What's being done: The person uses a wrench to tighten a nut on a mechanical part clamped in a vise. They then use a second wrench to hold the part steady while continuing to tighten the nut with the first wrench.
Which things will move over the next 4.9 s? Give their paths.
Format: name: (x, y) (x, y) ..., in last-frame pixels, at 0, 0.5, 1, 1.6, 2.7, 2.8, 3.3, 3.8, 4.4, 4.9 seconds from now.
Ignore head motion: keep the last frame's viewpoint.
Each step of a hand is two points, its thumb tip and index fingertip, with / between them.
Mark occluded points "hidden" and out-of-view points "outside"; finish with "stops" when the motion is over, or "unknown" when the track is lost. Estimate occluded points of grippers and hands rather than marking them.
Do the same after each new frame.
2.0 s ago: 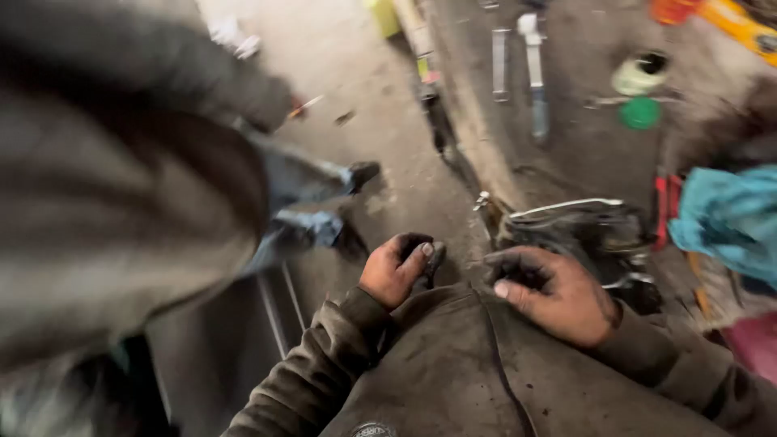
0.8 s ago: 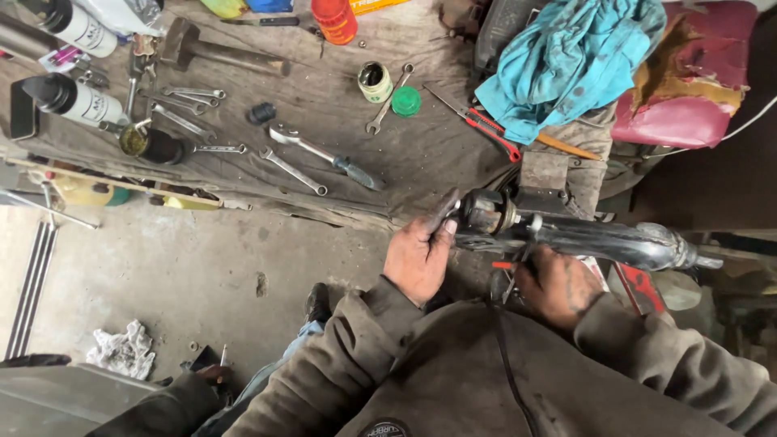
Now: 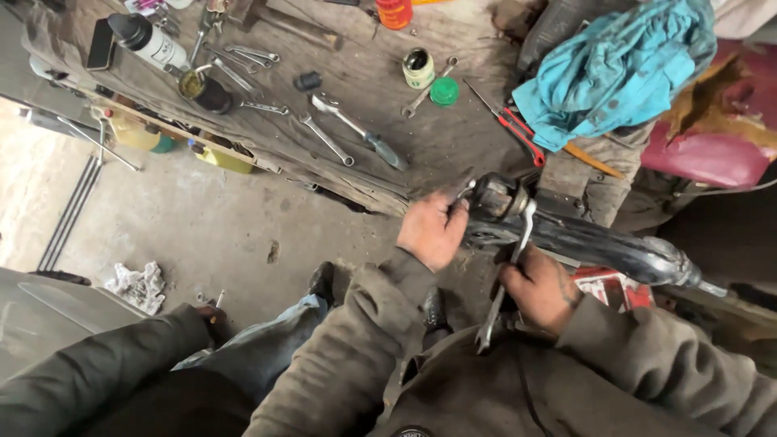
large combination wrench: (507, 274) (521, 276) (525, 283) (530, 288) (610, 276) (587, 278) (619, 200) (587, 259) (588, 262) (551, 246)
left hand: (465, 203)/(471, 184) (465, 206)/(458, 193) (464, 203)/(466, 177) (477, 227)/(465, 160) (476, 234)/(466, 168) (476, 234)/(468, 168) (478, 236)/(470, 171) (477, 233)/(464, 167) (480, 231)/(467, 171) (488, 229)/(485, 165)
right hand: (505, 269)/(509, 258) (505, 286)/(500, 283) (518, 278)/(504, 284) (518, 282)/(531, 260) (569, 263)/(567, 246) (558, 267)/(556, 251) (584, 217)/(570, 210) (547, 255)/(541, 238) (555, 250)/(541, 243) (552, 237)/(566, 226)

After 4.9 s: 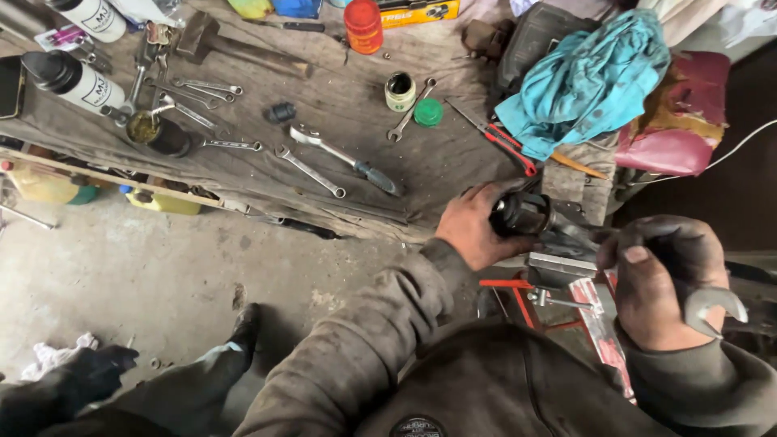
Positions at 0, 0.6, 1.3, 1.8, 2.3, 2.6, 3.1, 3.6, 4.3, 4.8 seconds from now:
large combination wrench: (631, 261) (651, 174) (615, 175) (602, 177) (678, 181) (676, 183) (676, 205) (694, 216) (594, 187) (604, 187)
left hand: (532, 246)/(519, 183) (533, 244)/(516, 183) (527, 248)/(514, 188) (534, 252)/(519, 193) (536, 253)/(521, 193) (526, 250)/(511, 194) (531, 252)/(511, 200) (531, 256)/(508, 199) (529, 256)/(518, 197) (523, 256)/(511, 197)
right hand: (630, 251)/(640, 239) (681, 106)/(665, 111) (628, 108)/(629, 110) (608, 107)/(606, 111) (743, 132)/(748, 138) (744, 153)/(749, 160) (753, 172)/(749, 194) (769, 161)/(751, 166) (609, 109)/(608, 117) (644, 109)/(646, 113)

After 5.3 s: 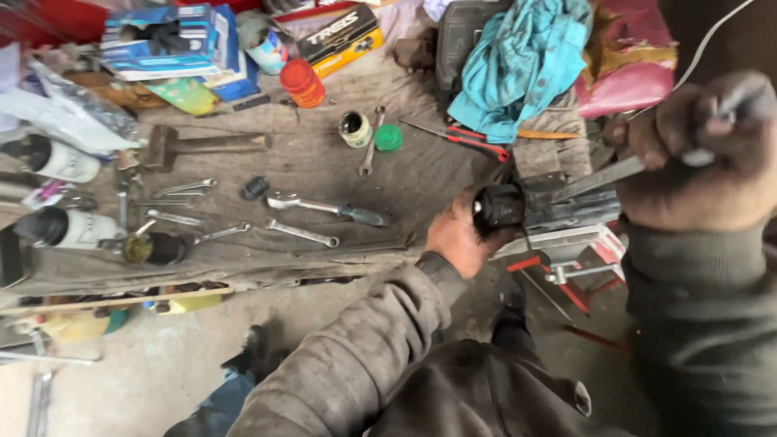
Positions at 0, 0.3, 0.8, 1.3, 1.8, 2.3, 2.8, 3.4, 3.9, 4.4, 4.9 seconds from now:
large combination wrench: (631, 166) (636, 152) (644, 164) (575, 140) (612, 134) (604, 134) (541, 139) (612, 129) (573, 110) (540, 144) (610, 120)
left hand: (515, 233)/(484, 187) (516, 236)/(487, 182) (509, 235)/(482, 179) (512, 232)/(485, 179) (510, 232)/(479, 182) (505, 232)/(480, 178) (503, 230)/(477, 177) (503, 228)/(475, 185) (502, 231)/(480, 172) (500, 228)/(476, 173) (503, 232)/(482, 179)
right hand: (716, 132)/(710, 150) (723, 116)/(706, 131) (585, 74)/(580, 79) (567, 56)/(565, 64) (668, 57)/(664, 79) (668, 42)/(647, 82) (524, 69)/(512, 81) (666, 57)/(671, 56) (609, 35)/(607, 40) (524, 86)/(521, 97) (656, 40)/(653, 52)

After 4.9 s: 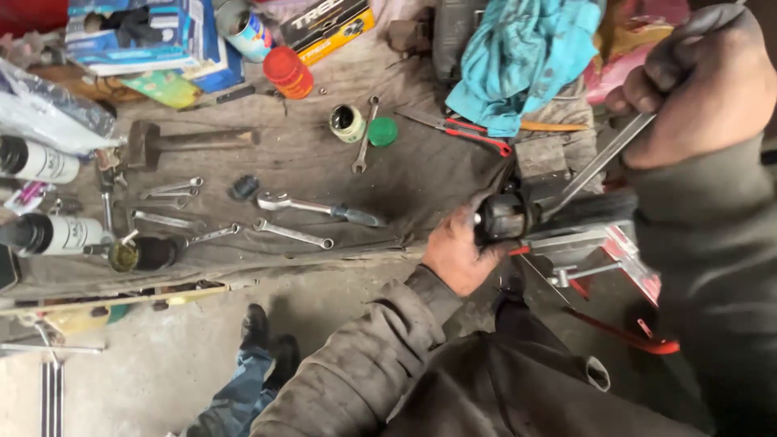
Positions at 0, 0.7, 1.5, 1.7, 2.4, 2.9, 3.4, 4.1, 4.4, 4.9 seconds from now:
large combination wrench: (631, 131) (640, 172) (577, 127) (592, 131) (627, 142) (669, 184) (624, 159) (569, 130) (566, 119) (598, 137)
left hand: (511, 250)/(488, 193) (508, 250)/(484, 191) (506, 247)/(483, 196) (513, 248)/(489, 194) (510, 249)/(482, 194) (507, 245)/(478, 184) (496, 237)/(473, 177) (499, 249)/(471, 213) (512, 245)/(476, 206) (504, 238)/(481, 211)
right hand: (689, 42)/(685, 57) (721, 116)/(712, 135) (603, 36)/(593, 54) (616, 31)/(614, 47) (699, 69)/(690, 89) (772, 143)/(767, 170) unknown

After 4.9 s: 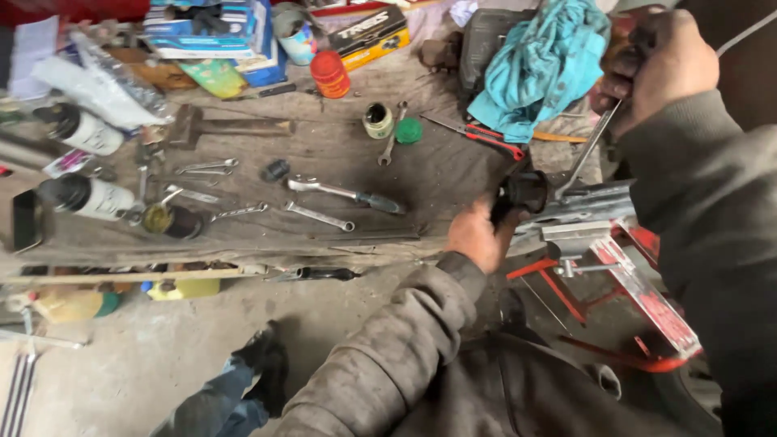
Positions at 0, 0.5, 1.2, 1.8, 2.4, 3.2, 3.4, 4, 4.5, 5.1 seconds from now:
large combination wrench: (605, 121) (625, 121) (641, 226) (655, 221) (641, 223) (625, 217) (592, 232) (577, 248) (719, 105) (574, 95)
smaller steel wrench: (495, 215) (492, 208) (483, 203) (469, 215) (479, 202) (491, 204) stops
left hand: (519, 213)/(498, 192) (517, 212)/(499, 170) (509, 200)/(499, 175) (498, 174)/(489, 180) (509, 217)/(497, 181) (517, 205)/(500, 188) (515, 204)/(497, 189) (515, 203)/(502, 171) stops
right hand: (648, 22)/(637, 46) (712, 23)/(678, 66) (699, 223)/(695, 249) (683, 236)/(675, 250) (697, 217)/(656, 210) (619, 222)/(630, 224) (599, 269)/(601, 241) (561, 276)/(555, 273) (684, 120)/(658, 96) (586, 45)/(556, 91)

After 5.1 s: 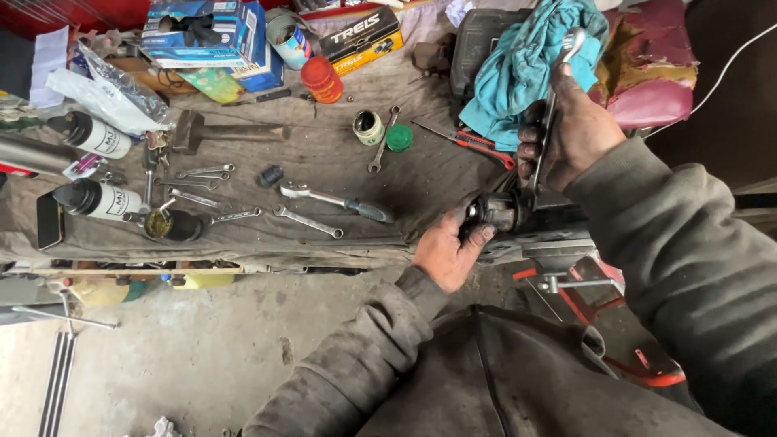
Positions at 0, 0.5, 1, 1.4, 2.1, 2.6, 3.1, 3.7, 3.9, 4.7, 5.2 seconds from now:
large combination wrench: (550, 119) (551, 127) (550, 122) (549, 117) (551, 113) (546, 108) (556, 123) (557, 120) (569, 119) (599, 196) (602, 197)
smaller steel wrench: (464, 228) (467, 229) (465, 246) (477, 250) (472, 156) (460, 163) (441, 231) (463, 181) (458, 169) (463, 205) (436, 211)
left hand: (490, 229)/(477, 198) (492, 235)/(474, 208) (496, 260)/(468, 249) (501, 279)/(474, 224) (500, 132)/(504, 115) (468, 113)/(475, 101) (452, 189)/(449, 190) (494, 163)/(488, 142) (479, 122)/(465, 118) (492, 211)/(483, 198) (441, 197)/(430, 211)
right hand: (561, 68)/(532, 114) (556, 89)/(547, 121) (542, 101)/(540, 132) (537, 101)/(537, 122) (543, 100)/(532, 116) (538, 101)/(527, 121) (544, 105)/(541, 129) (547, 108)/(547, 129) (556, 115)/(556, 135) (553, 218)/(547, 202) (552, 217)/(551, 206)

